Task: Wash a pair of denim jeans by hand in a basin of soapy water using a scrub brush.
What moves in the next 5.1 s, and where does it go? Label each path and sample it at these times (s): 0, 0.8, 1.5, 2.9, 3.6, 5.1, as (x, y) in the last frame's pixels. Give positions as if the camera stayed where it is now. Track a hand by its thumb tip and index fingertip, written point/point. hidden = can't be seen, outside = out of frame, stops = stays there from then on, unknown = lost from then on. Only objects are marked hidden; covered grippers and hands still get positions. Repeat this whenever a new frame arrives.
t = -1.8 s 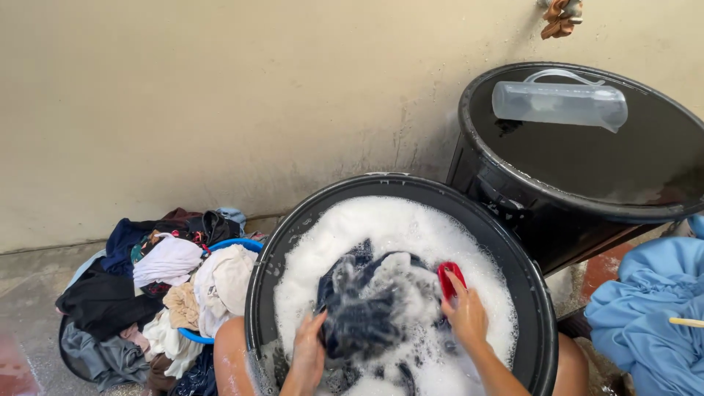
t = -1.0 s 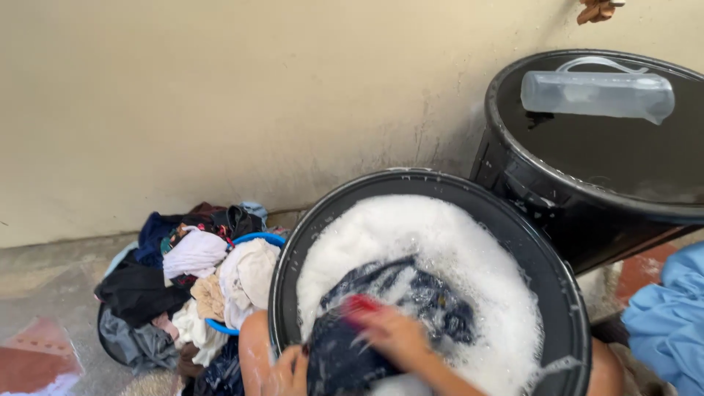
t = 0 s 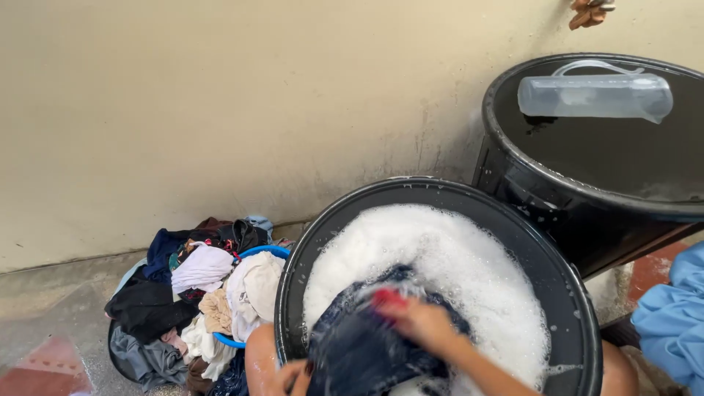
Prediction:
dark blue denim jeans: (372, 341) (370, 305) (390, 260) (396, 271) (406, 331) (376, 308)
red scrub brush: (389, 303) (480, 269) hidden hidden hidden hidden
left hand: (306, 384)/(303, 378) (390, 352)/(392, 338) (342, 193)/(342, 186) (332, 210)/(323, 204) (388, 395)/(393, 378) (404, 364)/(385, 303)
right hand: (392, 323)/(374, 306) (447, 340)/(432, 312) (441, 209)/(440, 205) (453, 220)/(458, 201) (428, 392)/(429, 389) (423, 366)/(432, 322)

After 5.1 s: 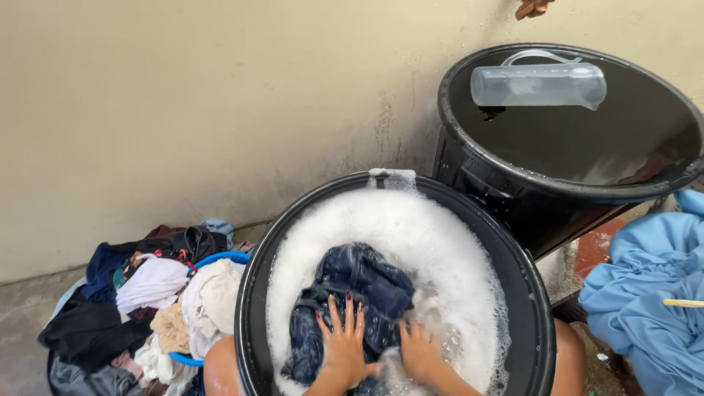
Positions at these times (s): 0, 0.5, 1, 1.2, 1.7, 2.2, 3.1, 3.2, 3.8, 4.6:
dark blue denim jeans: (350, 308) (351, 312) (374, 290) (372, 289) (361, 284) (388, 283) (371, 328) (392, 308) (356, 340) (378, 254)
left hand: (380, 362)/(357, 303) (396, 378)/(390, 375) (241, 268)/(238, 270) (270, 264)/(259, 266) (373, 327)/(370, 274) (397, 263)/(399, 228) (394, 259)/(387, 258) (379, 254)/(369, 253) (370, 312)/(369, 311) (259, 187)/(273, 167)
right hand: (399, 361)/(406, 316) (409, 326)/(410, 324) (501, 237)/(501, 238) (487, 266)/(491, 257) (409, 322)/(408, 303) (424, 253)/(413, 245) (427, 286)/(410, 292) (430, 269)/(423, 272) (414, 320)/(412, 311) (495, 175)/(503, 165)

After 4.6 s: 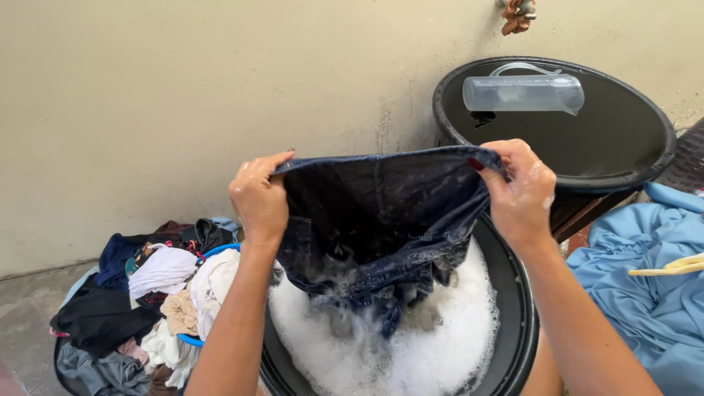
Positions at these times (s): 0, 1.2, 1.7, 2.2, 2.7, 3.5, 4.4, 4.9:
dark blue denim jeans: (380, 229) (374, 303) (386, 324) (402, 321) (418, 328) (421, 283) (412, 294) (410, 317)
left hand: (279, 171)/(292, 155) (372, 305)/(351, 266) (391, 302)/(377, 308) (392, 320)/(375, 282) (417, 385)/(422, 349) (326, 281)/(326, 249) (376, 282)/(371, 275) (385, 294)/(374, 283)
right hand: (477, 163)/(483, 154) (405, 336)/(402, 332) (408, 305)/(392, 293) (464, 330)/(449, 320) (444, 337)/(456, 297) (500, 243)/(501, 241) (424, 341)/(423, 317) (420, 305)/(418, 275)

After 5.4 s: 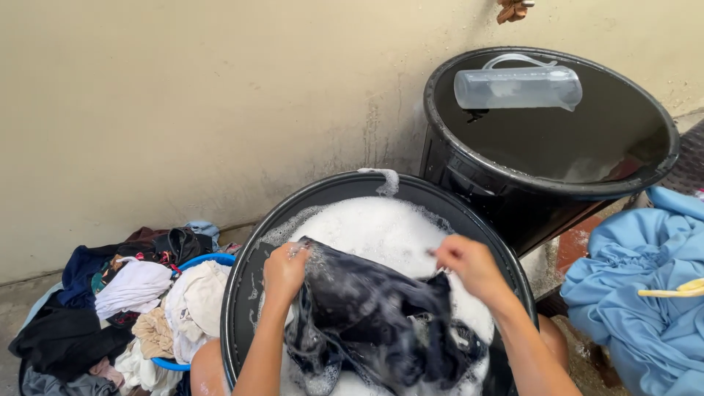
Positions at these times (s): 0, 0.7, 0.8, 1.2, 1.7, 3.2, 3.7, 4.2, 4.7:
dark blue denim jeans: (376, 317) (391, 328) (392, 330) (407, 329) (392, 330) (391, 300) (383, 284) (373, 294) (377, 308)
left hand: (306, 251)/(302, 248) (351, 277)/(350, 281) (398, 268)/(399, 267) (405, 297)/(399, 293) (394, 276)/(392, 280) (368, 320)/(365, 306) (341, 333)/(339, 331) (367, 347)/(367, 339) (394, 282)/(391, 281)
right hand: (435, 266)/(440, 269) (425, 303)/(424, 303) (419, 294)/(422, 294) (464, 296)/(454, 306) (403, 306)/(391, 311) (436, 296)/(439, 296) (401, 391)/(400, 338) (402, 358)/(402, 317) (472, 288)/(470, 287)

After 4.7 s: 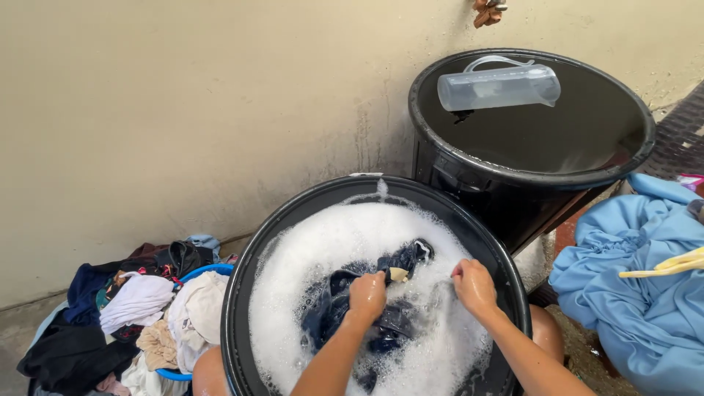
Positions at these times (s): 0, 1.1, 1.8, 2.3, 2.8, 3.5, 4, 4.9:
dark blue denim jeans: (365, 306) (354, 322) (355, 322) (311, 304) (324, 297) (353, 304) (379, 301) (387, 321)
left hand: (381, 280)/(378, 279) (358, 306)/(363, 313) (360, 345)/(359, 335) (253, 257)/(243, 246) (209, 282)/(210, 261) (334, 364)/(336, 337) (295, 262)/(294, 259) (355, 320)/(333, 285)
right hand: (455, 281)/(454, 280) (399, 299)/(396, 294) (413, 337)/(423, 338) (392, 330)/(394, 322) (426, 236)/(426, 235) (380, 349)/(389, 345) (414, 231)/(441, 217) (409, 293)/(420, 275)

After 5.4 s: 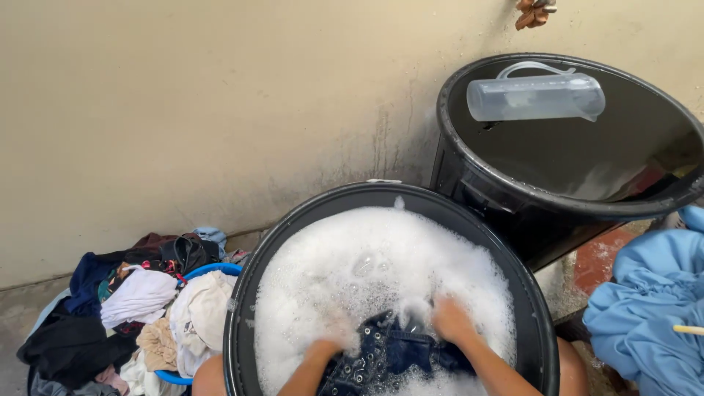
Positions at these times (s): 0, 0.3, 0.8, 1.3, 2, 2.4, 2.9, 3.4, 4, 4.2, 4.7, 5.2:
dark blue denim jeans: (396, 354) (401, 352) (406, 358) (390, 369) (386, 376) (378, 375) (361, 351) (380, 352) (389, 371) (370, 378) (385, 391) (386, 385)
red scrub brush: hidden hidden hidden hidden hidden hidden hidden (366, 271) (436, 316) (387, 373) (425, 340) (416, 322)
left hand: (360, 308)/(340, 281) (361, 369)/(348, 361) (399, 314)/(388, 293) (346, 360)/(341, 356) (355, 386)/(344, 387) (359, 387)/(367, 376) (379, 384)/(372, 381) (371, 391)/(374, 367) (380, 382)/(365, 388) outside outside outside
right hand: (429, 319)/(433, 308) (389, 381)/(366, 341) (463, 316)/(455, 311) (453, 322)/(452, 307) (475, 295)/(491, 278) (393, 298)/(405, 286) (360, 290)/(365, 271) (386, 270)/(375, 266) (435, 331)/(448, 308) (389, 382)/(382, 344) (423, 357)/(409, 325) (416, 340)/(403, 319)

